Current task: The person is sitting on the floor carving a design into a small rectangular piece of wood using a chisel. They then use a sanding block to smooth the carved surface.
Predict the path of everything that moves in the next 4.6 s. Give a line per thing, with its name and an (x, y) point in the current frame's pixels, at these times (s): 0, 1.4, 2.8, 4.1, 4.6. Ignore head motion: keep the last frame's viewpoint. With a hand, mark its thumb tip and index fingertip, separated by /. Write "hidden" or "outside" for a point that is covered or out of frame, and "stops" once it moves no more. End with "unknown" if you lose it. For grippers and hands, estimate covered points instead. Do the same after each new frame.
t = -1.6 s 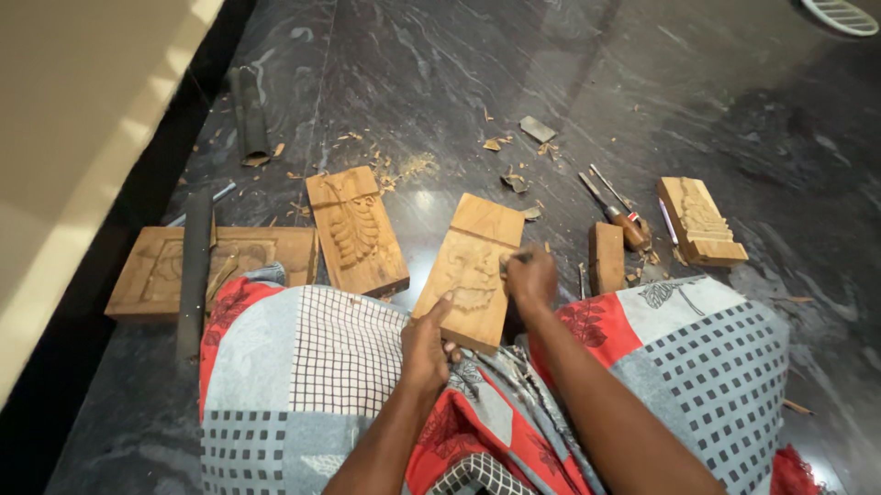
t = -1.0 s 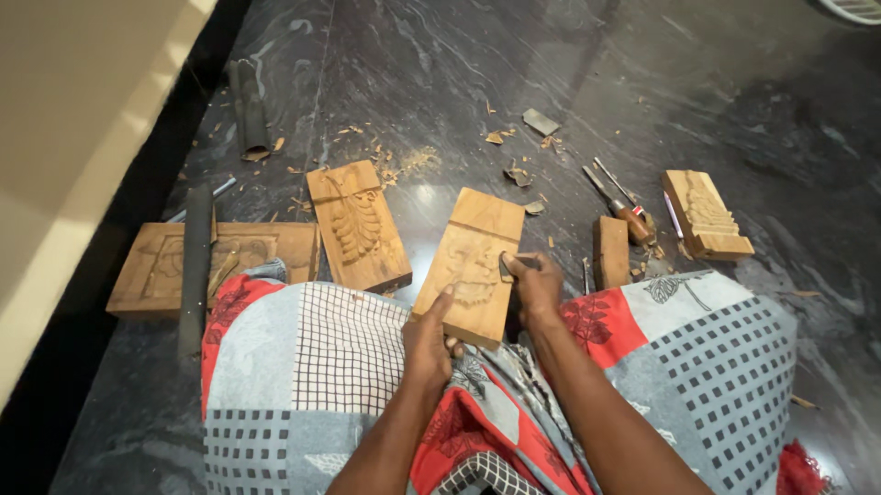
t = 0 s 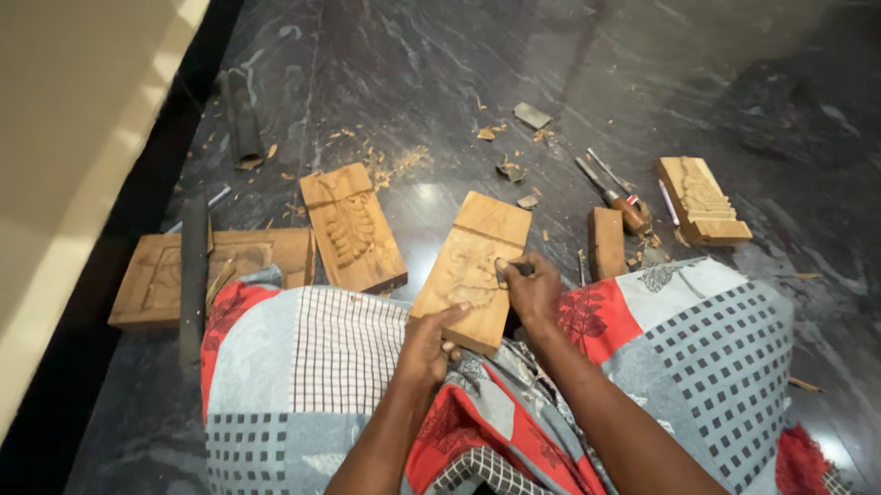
right hand: (498, 261)/(505, 267) (511, 264)/(517, 265) (518, 264)/(525, 265) (505, 260)/(516, 264) (505, 257)/(516, 261)

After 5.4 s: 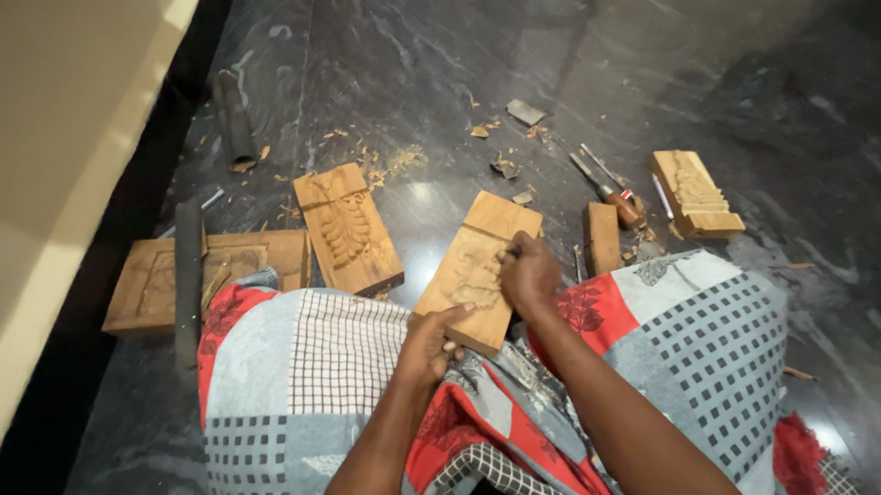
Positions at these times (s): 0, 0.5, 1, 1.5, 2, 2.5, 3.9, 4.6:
small folded dark sandpaper piece: (508, 252) (537, 251) (507, 255) (519, 262) (521, 263) (513, 267) (501, 253) (500, 253)
left hand: (468, 305)/(468, 307) (457, 298)/(455, 298) (441, 293)/(432, 282) (451, 299)/(439, 279) (450, 300)/(441, 280) (448, 297)/(435, 279) (444, 291)/(437, 279) (446, 290)/(438, 281)
right hand: (505, 254)/(513, 254) (521, 245)/(528, 246) (495, 259)/(501, 259) (507, 263)/(514, 264) (512, 263)/(515, 267) (503, 260)/(509, 266) (497, 258)/(508, 253) (496, 258)/(508, 251)

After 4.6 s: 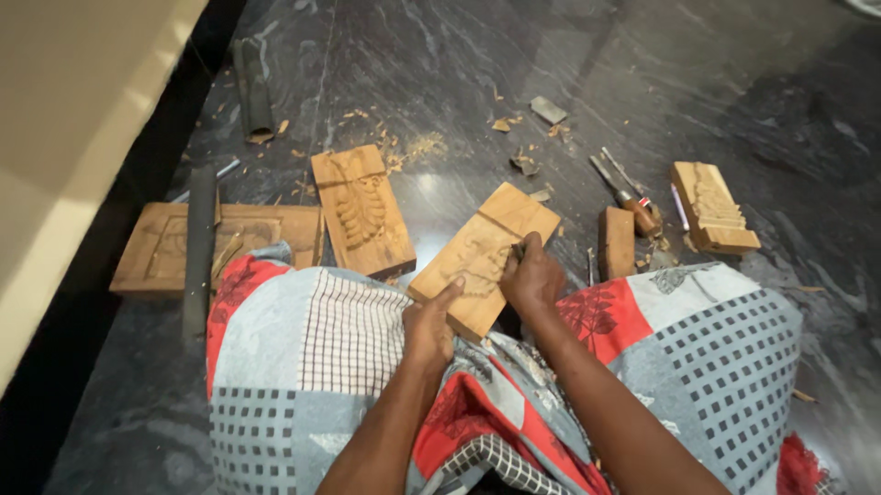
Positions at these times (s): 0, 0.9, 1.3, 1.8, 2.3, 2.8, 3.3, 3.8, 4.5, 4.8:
small folded dark sandpaper piece: (516, 252) (542, 246) (523, 256) (515, 255) (520, 256) (519, 257) (519, 255) stops
right hand: (512, 257)/(524, 251) (535, 245)/(536, 248) (509, 261)/(523, 262) (508, 262)/(515, 257) (512, 265)/(524, 256) (517, 267)/(522, 270) stops

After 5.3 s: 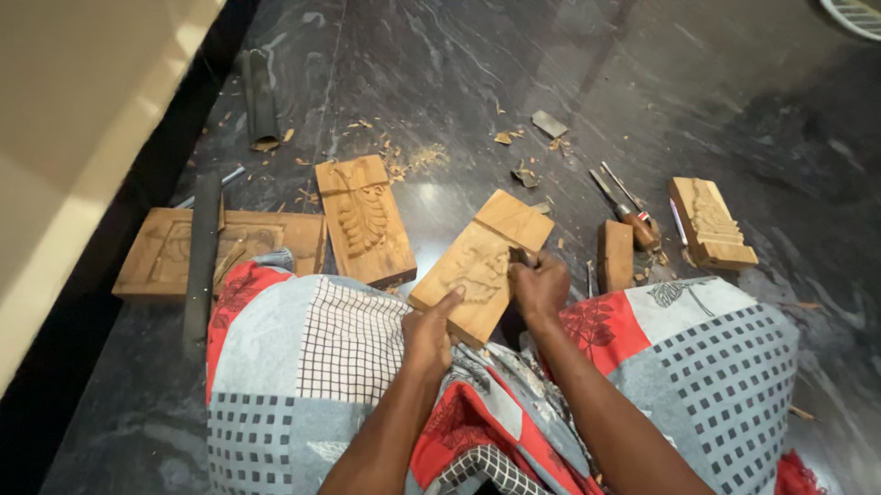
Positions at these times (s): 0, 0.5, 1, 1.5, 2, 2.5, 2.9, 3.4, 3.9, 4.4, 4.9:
light wooden block with shallow carving: (482, 267) (481, 264) (445, 290) (451, 285) (453, 285) (457, 291) (457, 291) (461, 291) (462, 288) stops
small folded dark sandpaper piece: (523, 257) (541, 247) (497, 268) (468, 284) (456, 289) (463, 285) (502, 274) (468, 295) (467, 296) (465, 298) (505, 277)
left hand: (461, 290)/(455, 279) (462, 288)/(456, 281) (392, 274)/(393, 266) (388, 264)/(377, 283) (393, 268)/(381, 282) stops
right hand: (517, 270)/(526, 276) (536, 255)/(540, 255) (489, 276)/(493, 276) (459, 287)/(474, 291) (448, 285)/(465, 293) (456, 285)/(473, 293) (488, 284)/(488, 280) (464, 295)/(477, 301) (456, 289)/(475, 295) (457, 291)/(475, 299) (490, 280)/(497, 285)

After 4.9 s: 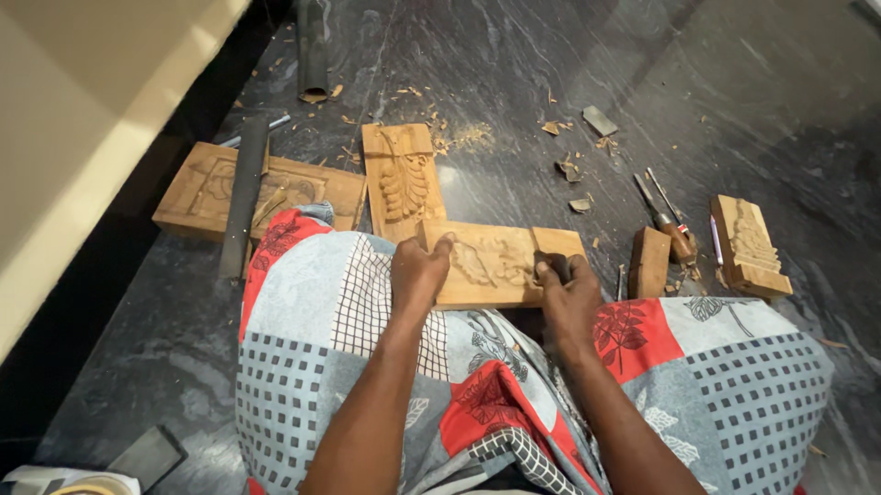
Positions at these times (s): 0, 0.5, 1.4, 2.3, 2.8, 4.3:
light wooden block with shallow carving: (505, 264) (504, 268) (508, 269) (511, 269) (516, 267) (523, 271)
small folded dark sandpaper piece: (552, 265) (515, 272) (546, 263) (559, 261) (540, 269) (535, 271)
left hand: (449, 238)/(428, 251) (449, 239)/(432, 248) (448, 239)/(433, 246) (459, 238)/(442, 246) (460, 237)/(444, 249) (465, 241)/(446, 258)
right hand: (537, 266)/(543, 273) (506, 268)/(521, 281) (532, 260)/(533, 253) (546, 265)/(542, 264) (528, 271)/(528, 270) (522, 272)/(538, 286)

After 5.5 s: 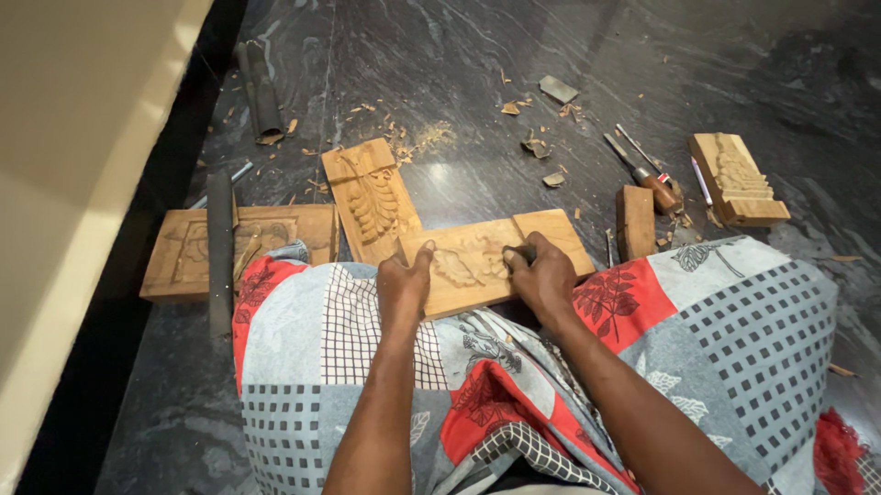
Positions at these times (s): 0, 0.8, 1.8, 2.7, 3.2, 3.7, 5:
small folded dark sandpaper piece: (519, 254) (519, 259) (501, 264) (485, 267) (540, 256) (482, 237) (521, 257)
right hand: (505, 257)/(518, 260) (501, 257)/(515, 259) (493, 266)/(505, 268) (473, 266)/(488, 267) (519, 249)/(521, 250) (465, 242)/(480, 249) (509, 256)/(514, 243)

